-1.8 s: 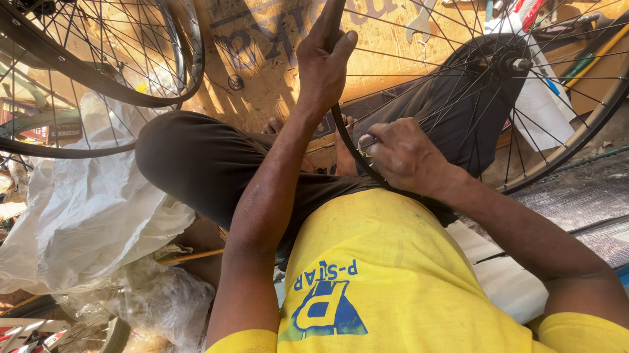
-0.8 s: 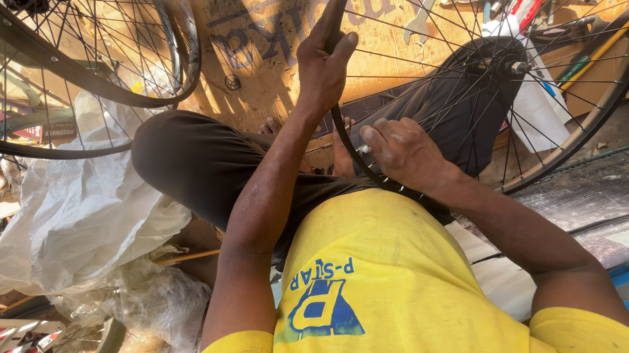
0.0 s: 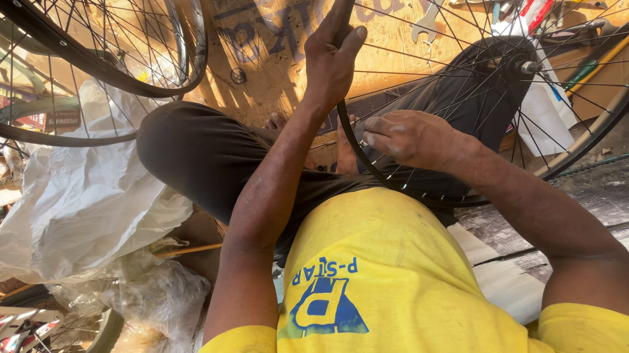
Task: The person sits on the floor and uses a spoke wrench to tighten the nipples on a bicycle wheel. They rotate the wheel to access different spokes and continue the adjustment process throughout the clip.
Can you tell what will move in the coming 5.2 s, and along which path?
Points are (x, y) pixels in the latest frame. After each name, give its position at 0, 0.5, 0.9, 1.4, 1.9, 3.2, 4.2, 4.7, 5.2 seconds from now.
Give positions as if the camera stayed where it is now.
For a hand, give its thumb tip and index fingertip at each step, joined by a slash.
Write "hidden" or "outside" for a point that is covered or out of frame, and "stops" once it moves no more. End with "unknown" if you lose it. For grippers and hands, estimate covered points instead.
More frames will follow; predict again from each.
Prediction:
round silver spoke wrench: (367, 140) (374, 142) (370, 142) (366, 142) (341, 178) (361, 132) (363, 137) (361, 137) (380, 125)
right hand: (380, 143)/(371, 135) (380, 158)/(377, 141) (383, 156)/(380, 138) (355, 153)/(361, 125) (332, 173)/(338, 169) (363, 137)/(354, 123) (367, 141)/(367, 126) (368, 135)/(367, 124) (386, 128)/(390, 120)

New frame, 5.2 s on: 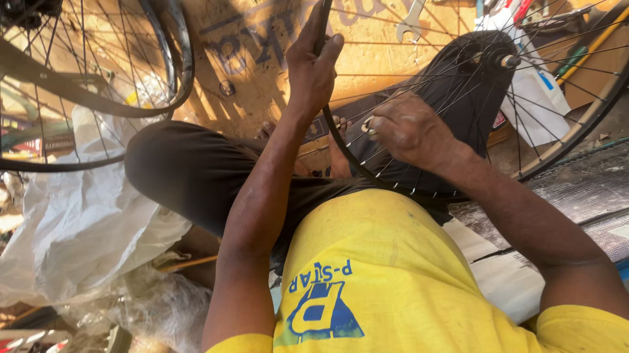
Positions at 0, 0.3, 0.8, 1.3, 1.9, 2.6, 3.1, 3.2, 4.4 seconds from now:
round silver spoke wrench: (369, 126) (361, 131) (357, 130) (357, 116) (356, 136) (361, 140) (362, 140) (359, 138) (374, 115)
left hand: (337, 38)/(320, 1) (340, 35)/outside (339, 37)/outside (351, 41)/(327, 2) (335, 32)/outside (339, 33)/outside stops
right hand: (375, 130)/(377, 121) (360, 140)/(366, 127) (365, 133)/(363, 127) (363, 118)/(357, 113) (360, 134)/(358, 123) (366, 143)/(358, 132) (367, 144)/(356, 128) (369, 153)/(366, 141) (373, 127)/(375, 116)

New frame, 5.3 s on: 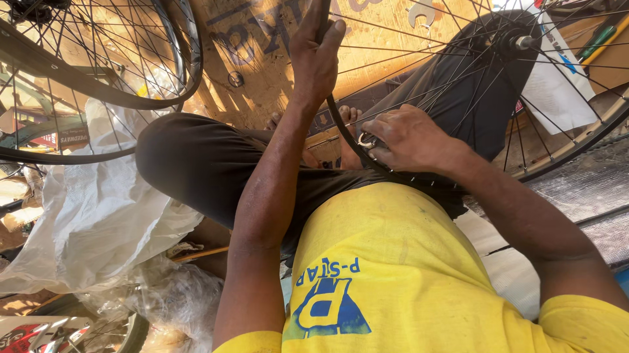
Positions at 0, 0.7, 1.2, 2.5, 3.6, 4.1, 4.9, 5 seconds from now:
black spoked bicycle wheel: (498, 43) (491, 43) (492, 44) (491, 43) (492, 44) (490, 42) (486, 44) (486, 45)
round silver spoke wrench: (368, 140) (365, 140) (363, 140) (358, 142) (361, 139) (356, 141) (350, 143) (354, 138)
left hand: (340, 25)/outside (333, 25)/outside (333, 25)/outside (343, 24)/(335, 14) (339, 23)/(337, 19) (335, 22)/(333, 19) stops
right hand: (374, 152)/(366, 131) (371, 153)/(371, 146) (376, 159)/(363, 129) (355, 136)/(358, 133) (366, 151)/(365, 145) (354, 137)/(352, 121) (350, 145)/(349, 136) (358, 155)/(354, 146)

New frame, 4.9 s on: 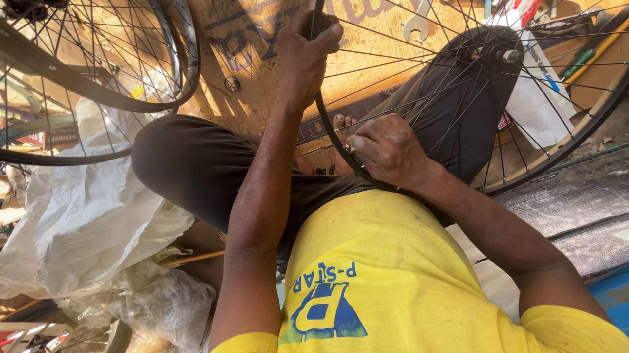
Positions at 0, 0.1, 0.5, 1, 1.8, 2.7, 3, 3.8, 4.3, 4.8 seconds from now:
right hand: (352, 149)/(351, 141) (360, 159)/(357, 151) (360, 147)/(354, 129) (358, 159)/(349, 130) (360, 162)/(345, 133) (360, 150)/(362, 136) (361, 147)/(359, 138) (359, 150)/(358, 135) (357, 151)/(349, 131) (369, 157)/(366, 149)

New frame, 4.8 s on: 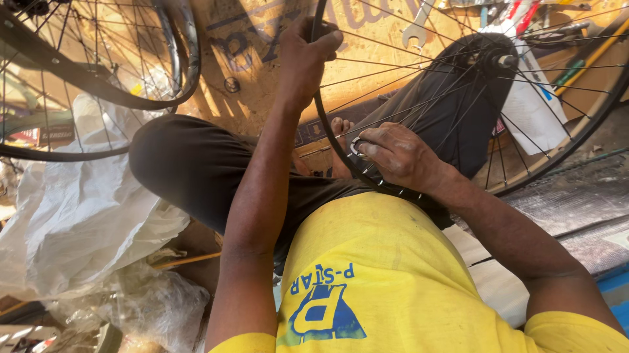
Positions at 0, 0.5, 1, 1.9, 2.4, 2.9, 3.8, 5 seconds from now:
left hand: (337, 34)/(334, 29) (339, 33)/(331, 40) (343, 29)/(334, 33) (343, 35)/(333, 39) (345, 34)/(334, 38) (349, 33)/(336, 38) (344, 26)/(335, 18) (348, 29)/(335, 4)
right hand: (367, 156)/(365, 147) (358, 140)/(347, 125) (363, 149)/(360, 138) (361, 146)/(360, 133) (363, 166)/(360, 141) (370, 156)/(362, 137) (363, 152)/(369, 138) (364, 153)/(357, 138)

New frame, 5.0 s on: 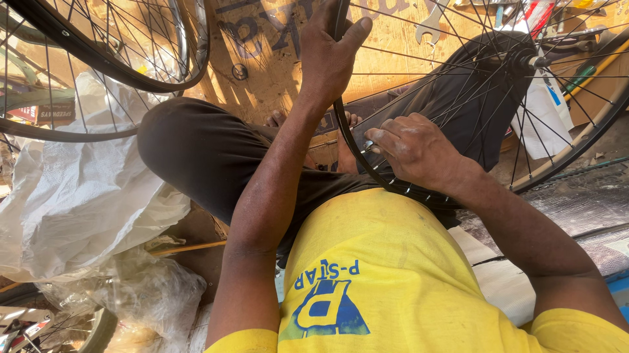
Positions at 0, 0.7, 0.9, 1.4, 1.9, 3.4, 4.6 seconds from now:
round silver spoke wrench: (371, 146) (370, 148) (373, 145) (372, 148) (391, 137) (393, 136) (373, 144)
left hand: (365, 24)/outside (356, 29)/(342, 0) (355, 29)/(343, 3) (357, 35)/(342, 8) (360, 31)/(343, 1) (365, 27)/outside (361, 29)/outside
right hand: (374, 153)/(368, 137) (378, 158)/(378, 146) (380, 154)/(379, 147) (376, 153)/(377, 136) (393, 152)/(392, 126) (398, 145)/(395, 137) (373, 152)/(370, 126)

